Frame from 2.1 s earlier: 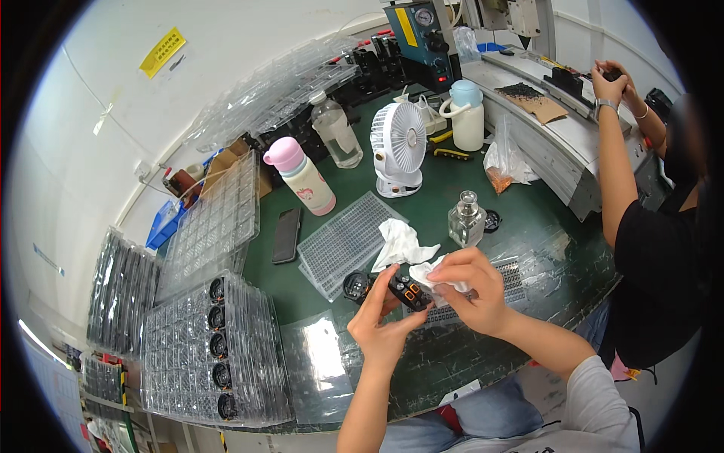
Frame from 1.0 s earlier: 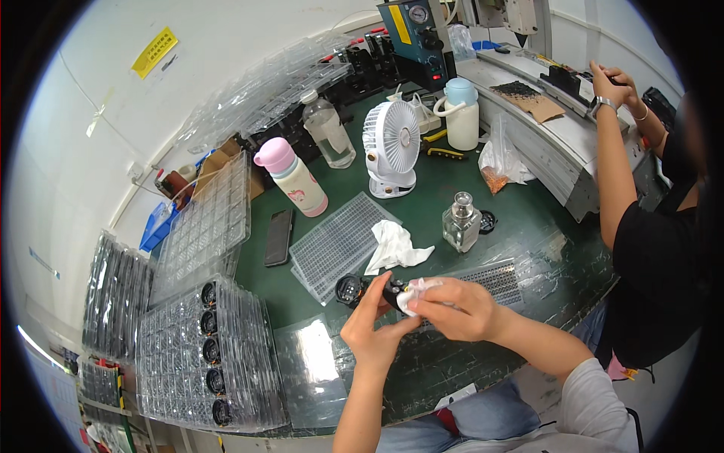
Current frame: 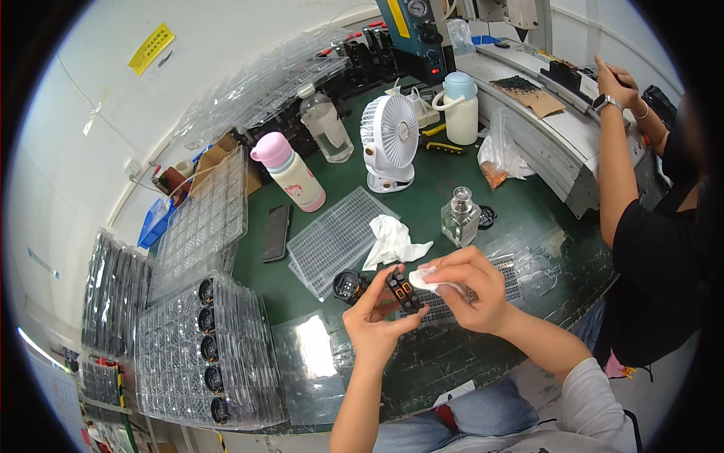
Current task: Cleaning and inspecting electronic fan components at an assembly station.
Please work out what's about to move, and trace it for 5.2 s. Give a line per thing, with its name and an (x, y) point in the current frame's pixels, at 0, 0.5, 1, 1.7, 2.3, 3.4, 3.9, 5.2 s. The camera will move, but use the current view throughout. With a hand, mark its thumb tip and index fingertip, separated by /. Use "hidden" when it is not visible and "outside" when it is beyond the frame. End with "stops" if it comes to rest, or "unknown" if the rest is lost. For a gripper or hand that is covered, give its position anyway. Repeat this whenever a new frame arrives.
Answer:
black round casing with orange buttons: (404, 291) (397, 289) (329, 285) (339, 286) (339, 273) (395, 295) (393, 299) (395, 302)
white wiping cloth: (428, 280) (408, 287) (428, 261) (424, 242) stops
left hand: (421, 306)/(392, 264) (412, 303)/(387, 265) (334, 304)/(325, 264) (351, 307)/(322, 269) (352, 291)/(321, 267) (407, 298)/(398, 288) stops
right hand: (435, 288)/(428, 278) (422, 293)/(409, 283) (437, 270)/(415, 248) (451, 260)/(432, 225) (440, 253)/(428, 227) (407, 291)/(408, 273) (407, 291)/(410, 283) (410, 292)/(408, 282)

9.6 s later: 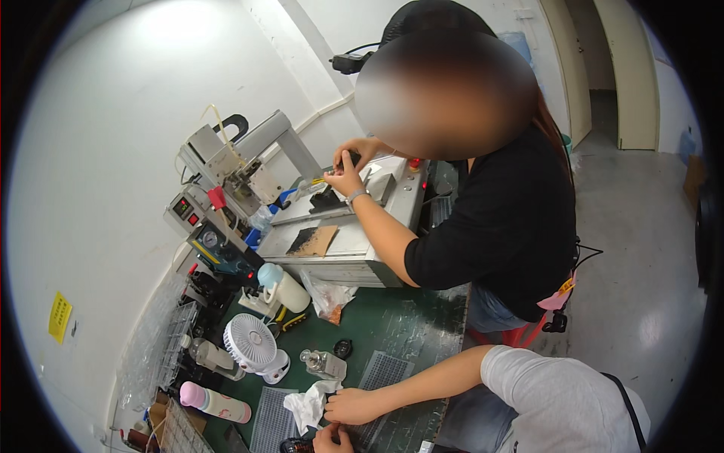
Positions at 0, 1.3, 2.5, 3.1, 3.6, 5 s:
black round casing with orange buttons: hidden hidden (414, 340) (326, 423) stops
left hand: (339, 428)/(334, 426) (356, 437)/(321, 429) (394, 347)/(389, 341) (314, 415)/(314, 409) stops
right hand: (341, 421)/(339, 418) (345, 423)/(345, 421) (346, 425)/(343, 423) (320, 394)/(320, 394) (326, 411)/(324, 411) (325, 411)/(324, 411)

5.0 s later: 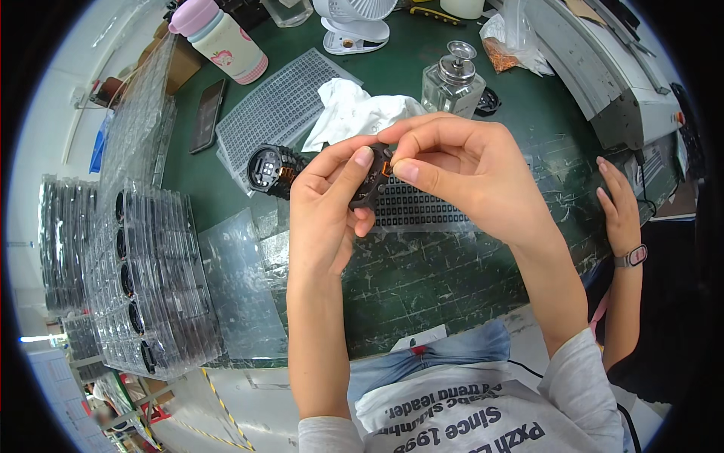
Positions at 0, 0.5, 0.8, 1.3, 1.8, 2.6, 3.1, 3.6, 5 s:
black round casing with orange buttons: (371, 174) (372, 176) (372, 177) (376, 176) (382, 178) (311, 187) (328, 187) (342, 180) (357, 192)
white wiping cloth: (398, 109) (398, 109) (398, 109) (398, 109) (398, 109) (405, 118) (410, 135) (375, 168) (356, 139)
left hand: (362, 144)/(374, 138) (363, 146)/(375, 140) (363, 146)/(375, 139) (367, 149)/(377, 143) (372, 154)/(384, 145) (297, 157)/(312, 146) (316, 158)/(334, 144) (330, 154)/(345, 144) (347, 160)/(357, 141)
right hand: (404, 165)/(399, 161) (402, 170)/(397, 163) (403, 169)/(397, 163) (405, 168)/(402, 164) (413, 181)/(427, 165) (382, 151)/(383, 133) (421, 131)/(439, 124) (399, 184)/(389, 152) (396, 189)/(379, 174)

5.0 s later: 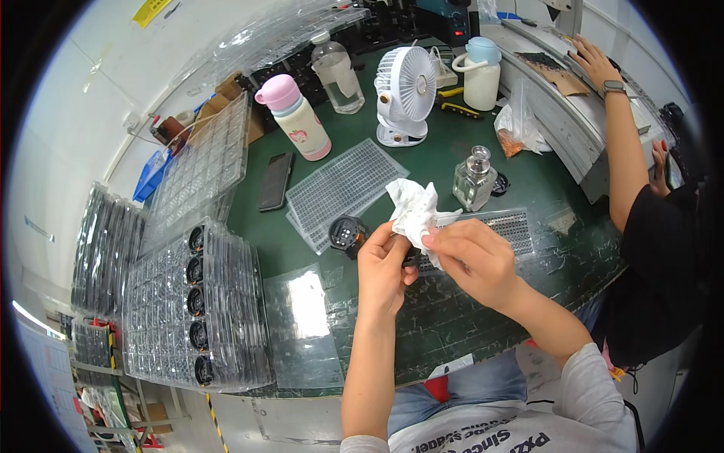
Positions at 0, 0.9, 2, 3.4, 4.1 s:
black round casing with orange buttons: (408, 255) (338, 228) stops
white wiping cloth: (416, 217) (429, 176) stops
left hand: (403, 232)/(409, 218) (328, 216)/(325, 215) (360, 239)/(328, 223) (361, 243)/(327, 229) (361, 250)/(326, 225)
right hand: (439, 250)/(431, 239) (453, 223)/(444, 211) (445, 239)/(440, 236) (437, 253)/(436, 240) (433, 262)/(429, 248)

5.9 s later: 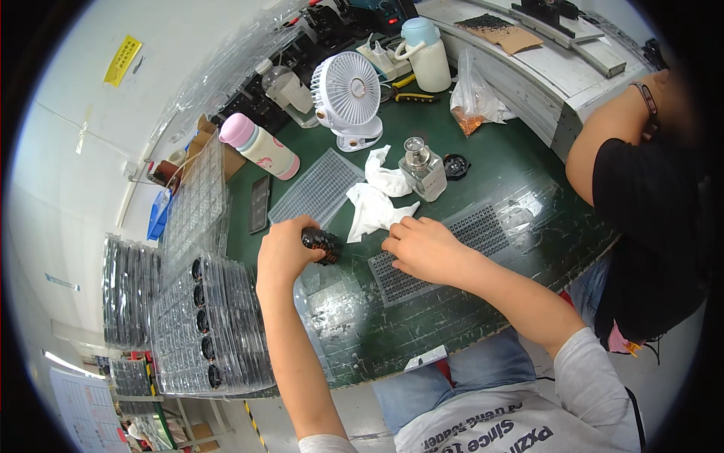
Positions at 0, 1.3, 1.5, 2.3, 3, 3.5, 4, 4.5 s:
black round casing with orange buttons: (312, 238) (318, 238) (249, 263) (184, 351) (182, 318) (182, 300) (185, 301) (190, 287)
black round casing with orange buttons: (319, 241) (318, 246) (241, 273) (180, 362) (182, 330) stops
black round casing with orange buttons: (324, 245) (323, 249) (243, 273) (184, 361) (189, 333) (194, 346) stops
left hand: (319, 255)/(314, 230) (320, 258)/(314, 230) (258, 282)/(251, 250) (201, 372)/(187, 344) (190, 337)/(182, 307) (192, 321)/(183, 287) (195, 325)/(185, 289) (195, 308)/(181, 268)
right hand: (398, 265)/(392, 249) (402, 259)/(394, 244) (407, 252)/(398, 237) (407, 240)/(402, 228) (409, 240)/(404, 229) (409, 240)/(404, 229) (410, 241)/(403, 230) (411, 246)/(404, 233)

